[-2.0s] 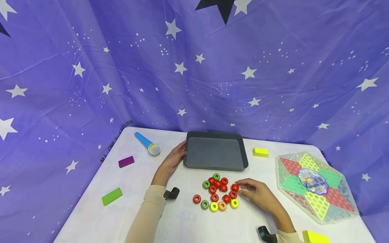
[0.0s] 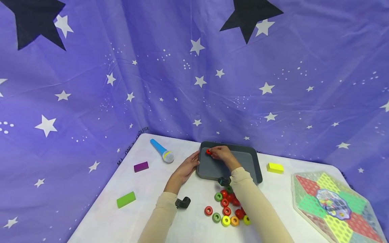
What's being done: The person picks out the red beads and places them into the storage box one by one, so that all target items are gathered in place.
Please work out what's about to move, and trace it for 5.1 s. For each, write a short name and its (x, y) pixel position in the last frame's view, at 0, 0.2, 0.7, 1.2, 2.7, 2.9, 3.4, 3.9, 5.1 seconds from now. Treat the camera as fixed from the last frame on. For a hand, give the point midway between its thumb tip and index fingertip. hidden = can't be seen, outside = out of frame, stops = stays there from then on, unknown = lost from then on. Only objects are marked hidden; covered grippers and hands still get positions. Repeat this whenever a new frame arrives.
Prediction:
red bead: hidden hidden hidden hidden (240, 195) (239, 195) (240, 194) (239, 173) (220, 146)
right hand: (212, 152) (211, 152) (212, 151) (223, 146) (241, 199) (241, 199) (242, 197) (241, 175) (221, 146)

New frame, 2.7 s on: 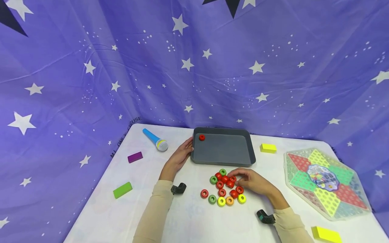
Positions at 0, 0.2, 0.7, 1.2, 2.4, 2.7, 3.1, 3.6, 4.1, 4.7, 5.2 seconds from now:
red bead: (233, 179) (233, 179) (234, 178) (232, 158) (212, 133) (211, 134) stops
right hand: (235, 182) (235, 183) (236, 181) (234, 160) (213, 133) (213, 134) (213, 137) (213, 136) (225, 128) (243, 142) (248, 168)

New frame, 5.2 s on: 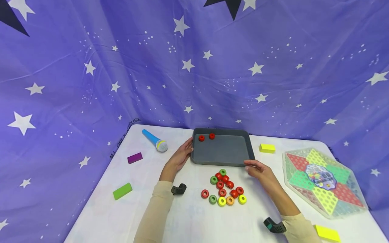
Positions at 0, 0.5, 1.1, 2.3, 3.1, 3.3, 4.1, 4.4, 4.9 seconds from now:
red bead: (239, 190) (239, 190) (240, 192) (245, 171) (236, 145) (233, 141) (226, 138) stops
right hand: (248, 167) (242, 189) (240, 196) (245, 174) (239, 144) (235, 140) (227, 138) stops

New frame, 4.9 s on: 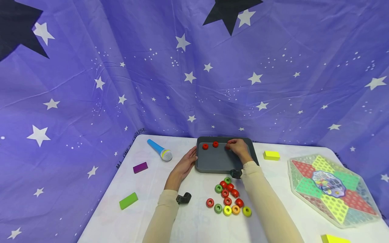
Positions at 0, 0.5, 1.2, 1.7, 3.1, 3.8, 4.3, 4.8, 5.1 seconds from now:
red bead: (235, 193) (235, 193) (235, 193) (235, 192) (239, 184) (241, 159) (237, 150) (234, 147) (234, 147)
right hand: (230, 145) (234, 142) (239, 165) (237, 190) (242, 186) (245, 158) (240, 149) stops

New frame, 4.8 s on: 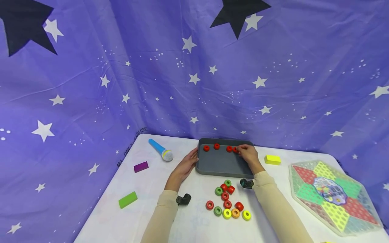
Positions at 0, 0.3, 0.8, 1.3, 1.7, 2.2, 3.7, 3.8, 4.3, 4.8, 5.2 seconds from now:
red bead: (231, 190) (231, 190) (231, 190) (231, 190) (231, 190) (231, 190) (236, 174) (236, 171) (229, 160) (222, 152) (218, 152)
right hand: (240, 149) (241, 149) (243, 149) (245, 151) (244, 163) (237, 186) (238, 174) (238, 172) (232, 159) (224, 152) (221, 151)

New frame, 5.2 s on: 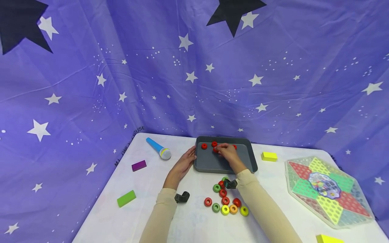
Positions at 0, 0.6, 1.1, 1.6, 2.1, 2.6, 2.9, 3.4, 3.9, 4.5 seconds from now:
red bead: (221, 184) (221, 184) (221, 184) (221, 184) (221, 184) (220, 182) (218, 181) (218, 181) (224, 170) (228, 148)
right hand: (218, 149) (217, 149) (218, 149) (227, 154) (230, 179) (224, 186) (220, 186) (219, 186) (226, 173) (230, 149)

